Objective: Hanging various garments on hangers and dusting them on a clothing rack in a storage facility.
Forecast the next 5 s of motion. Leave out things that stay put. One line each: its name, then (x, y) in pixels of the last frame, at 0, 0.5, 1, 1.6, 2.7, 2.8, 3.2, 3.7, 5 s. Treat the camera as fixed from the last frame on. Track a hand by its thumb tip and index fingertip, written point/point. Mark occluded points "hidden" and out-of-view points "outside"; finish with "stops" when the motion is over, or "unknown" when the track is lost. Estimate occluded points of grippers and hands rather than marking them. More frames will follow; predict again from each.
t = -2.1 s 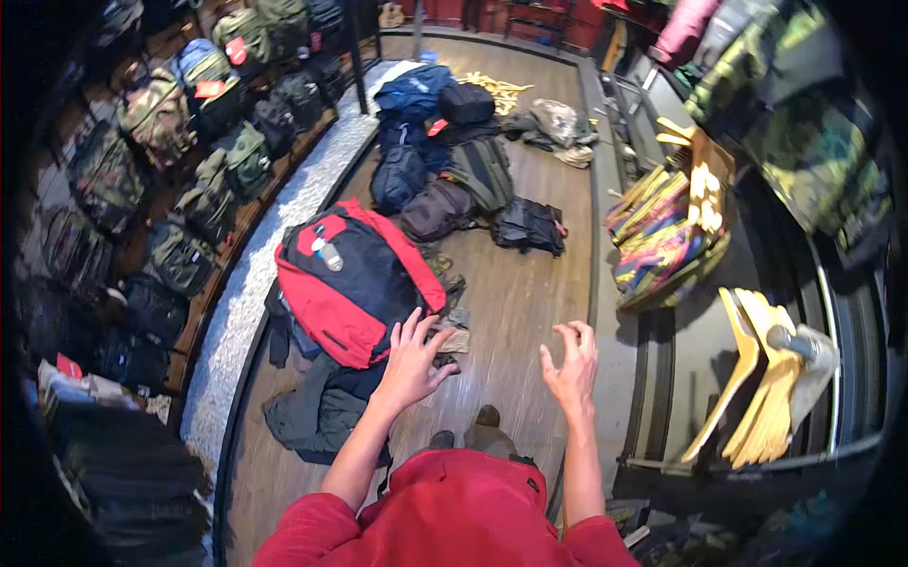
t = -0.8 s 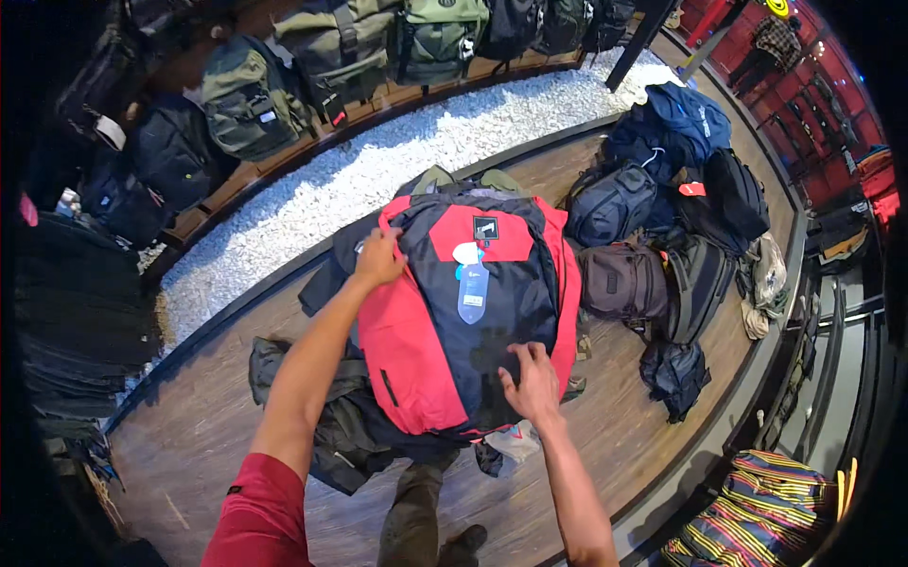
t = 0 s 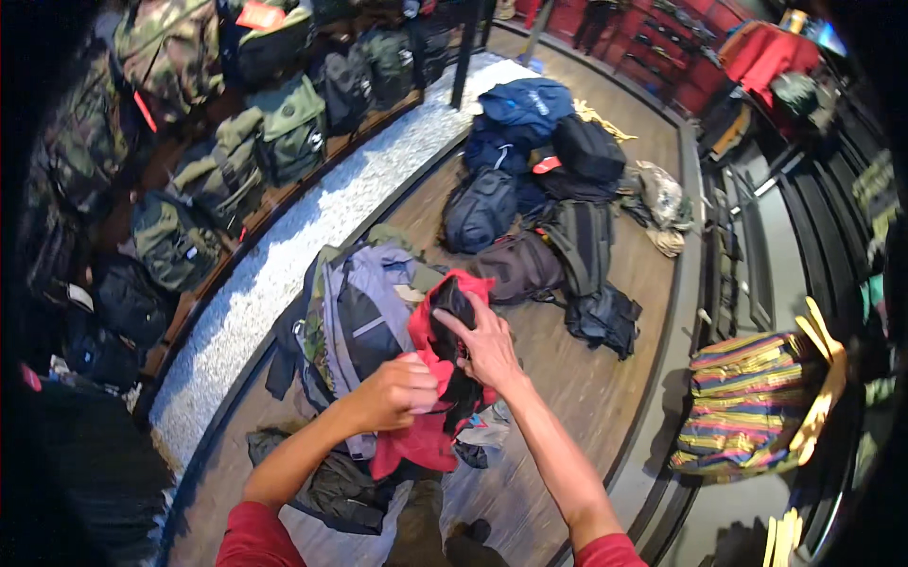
red and black jacket: (443, 371) (580, 412) (664, 527) (633, 559) (621, 487) (636, 483) (659, 480) (659, 481) (630, 472)
left hand: (417, 412)/(410, 404) (622, 482)/(668, 368) (765, 532)/(780, 527) outside (713, 480)/(727, 469) (742, 483)/(753, 473) (780, 497)/(793, 486) (798, 525)/(809, 512) (615, 427)/(618, 422)
right hand: (462, 358)/(444, 312) (705, 450)/(719, 430) outside/(782, 545) outside (684, 562)/(697, 548) outside/(706, 540) (682, 562)/(718, 537) (662, 530)/(724, 526) outside/(664, 564)

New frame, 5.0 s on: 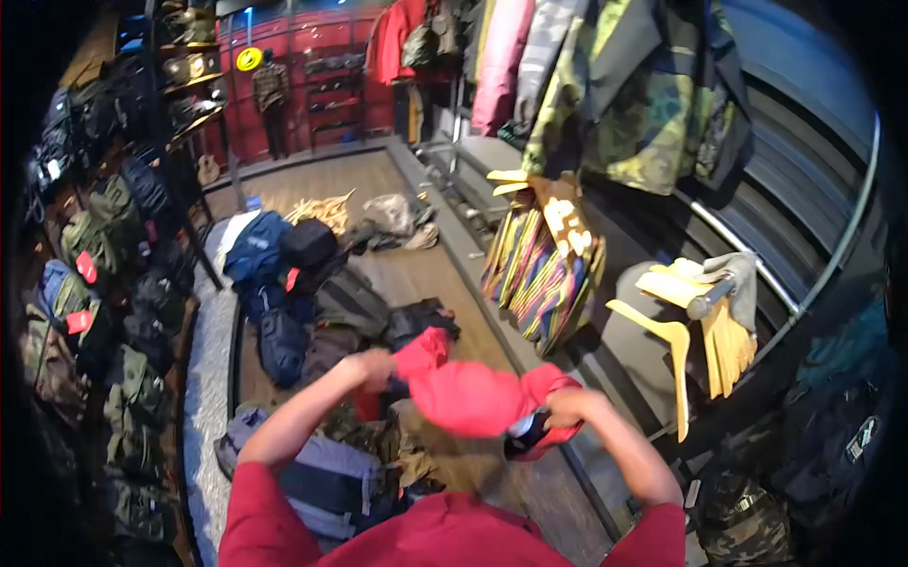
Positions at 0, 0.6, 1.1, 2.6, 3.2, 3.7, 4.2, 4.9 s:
red and black jacket: (475, 395) (507, 295) (499, 432) (576, 382) (565, 360) (608, 349) (628, 342) (616, 332)
wooden hanger: (674, 336) (674, 336) (674, 336) (674, 336) (691, 349) (681, 337) (680, 334) (680, 329)
left hand: (385, 383)/(387, 380) (417, 258)/(421, 217) (434, 344)/(435, 327) (574, 295)/(576, 286) (582, 299)/(579, 285) (633, 297)/(631, 293) (658, 300)/(665, 296) (658, 292)/(660, 288)
right hand: (550, 429)/(553, 416) (612, 310)/(618, 292) (565, 391)/(569, 383) (654, 399)/(664, 396) (686, 357)/(688, 356) (679, 353)/(678, 352) (678, 357)/(685, 352) (680, 361)/(687, 345)

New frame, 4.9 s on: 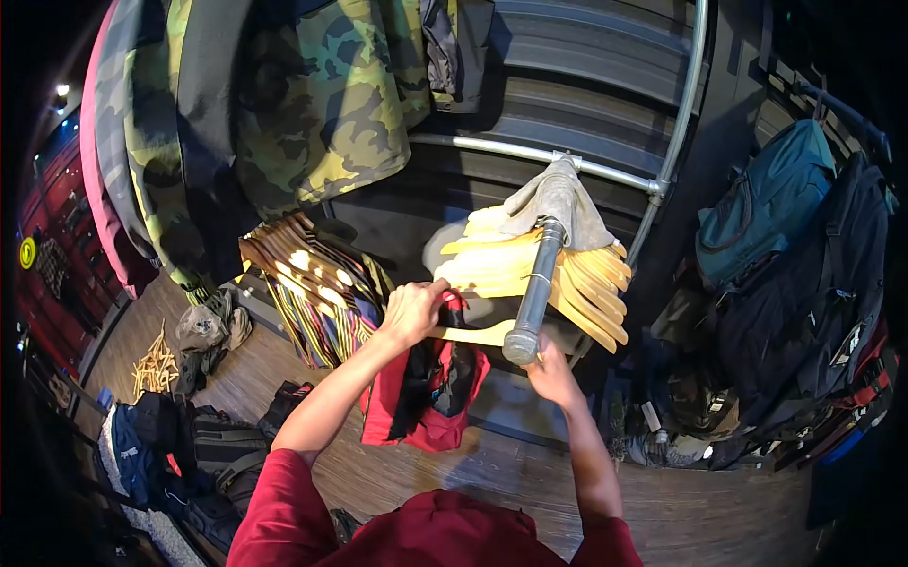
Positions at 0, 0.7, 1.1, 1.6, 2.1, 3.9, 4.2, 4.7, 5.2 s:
red and black jacket: (426, 383) (452, 389) (474, 410) (485, 412) (523, 397) (503, 399) (494, 408) stops
wooden hanger: (499, 335) (527, 344) (534, 341) (514, 365) (520, 363) (531, 352) (524, 351) stops
left hand: (444, 299)/(444, 292) (453, 347)/(468, 325) (464, 365)/(475, 341) (439, 376)/(454, 348) (447, 368)/(460, 342) (469, 369)/(480, 347) (462, 366)/(457, 347) (471, 389)/(464, 387) (481, 425)/(485, 407)
right hand: (527, 353)/(524, 328) (522, 343)/(536, 333) (499, 438)/(515, 434) (586, 396)/(585, 388) (646, 384)/(647, 378) (614, 379)/(609, 350) (550, 392)/(557, 352) (536, 406)/(541, 402) (551, 421)/(555, 418)

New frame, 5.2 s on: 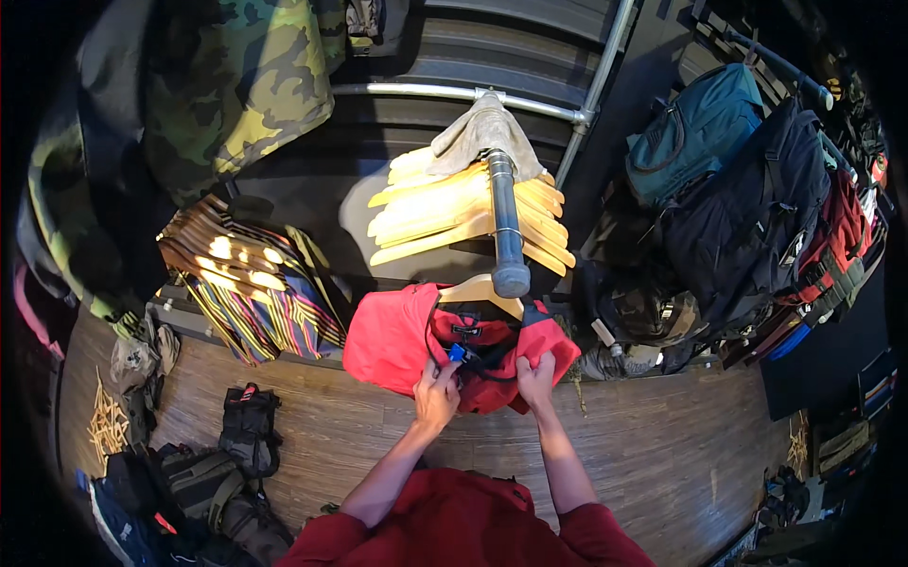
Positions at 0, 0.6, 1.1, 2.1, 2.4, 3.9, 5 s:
red and black jacket: (457, 352) (481, 374) (475, 383) (483, 386) (484, 385) (480, 386) (477, 401)
left hand: (453, 378)/(452, 359) (480, 377)/(474, 364) (508, 409)/(479, 387) (499, 405)/(485, 398) (485, 407)/(468, 403) (476, 370)/(464, 375) (470, 389)/(457, 399)
right hand: (521, 357)/(524, 353) (487, 398)/(496, 384) (482, 388)/(493, 390) (499, 386)/(497, 391) (503, 392)/(502, 394) (492, 417)/(493, 412) (483, 408)/(501, 389)

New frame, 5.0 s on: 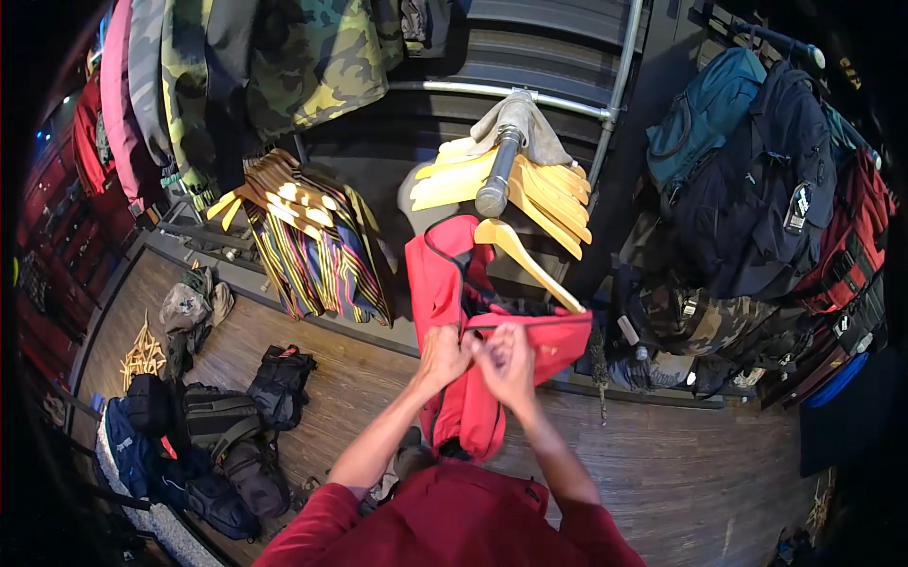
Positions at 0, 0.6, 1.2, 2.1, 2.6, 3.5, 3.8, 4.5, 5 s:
red and black jacket: (472, 340) (474, 382) (459, 389) (483, 392) (484, 382) (477, 388) (470, 387) (493, 406) (484, 389)
left hand: (470, 330)/(458, 340) (465, 332)/(451, 341) (459, 331)/(446, 332) (490, 327)/(488, 340) (492, 306)/(496, 312) (464, 293)/(469, 302) (483, 300)/(477, 286) (492, 353)/(481, 349) (474, 303)/(475, 303)
right hand: (474, 341)/(495, 330) (450, 391)/(482, 357) (469, 386)/(485, 385) (506, 366)/(515, 345) (503, 364)/(494, 345) (530, 354)/(527, 332) (493, 395)/(454, 367) (525, 347)/(522, 328) (514, 343)/(520, 320)

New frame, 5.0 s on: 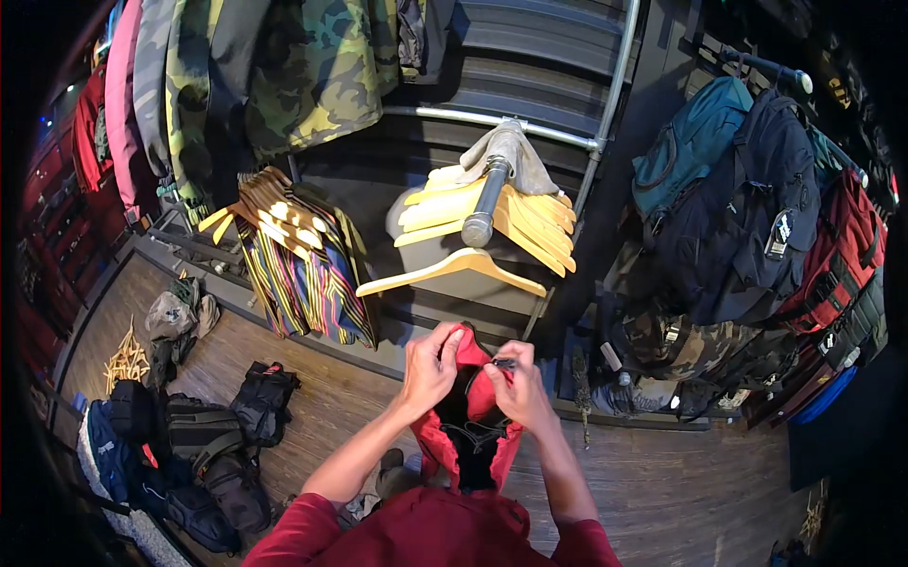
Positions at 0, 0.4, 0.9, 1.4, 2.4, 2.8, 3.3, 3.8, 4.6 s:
red and black jacket: (465, 414) (476, 422) (480, 426) (485, 435) (462, 438) (458, 441) (471, 419) (467, 424) (458, 423)
left hand: (457, 331)/(458, 331) (484, 359)/(484, 352) (485, 369)/(489, 355) (488, 372)/(494, 359) (468, 388)/(480, 376) (468, 395)/(479, 383) (427, 422)/(433, 418) (472, 404)/(459, 397) (438, 420)/(422, 403)
right hand: (496, 370)/(502, 347) (521, 358)/(527, 352) (520, 363)/(520, 360) (517, 377)/(518, 368) (486, 369)/(486, 380) (475, 364)/(478, 374) (508, 351)/(511, 365) (509, 349)/(517, 358) (504, 358)/(510, 361)

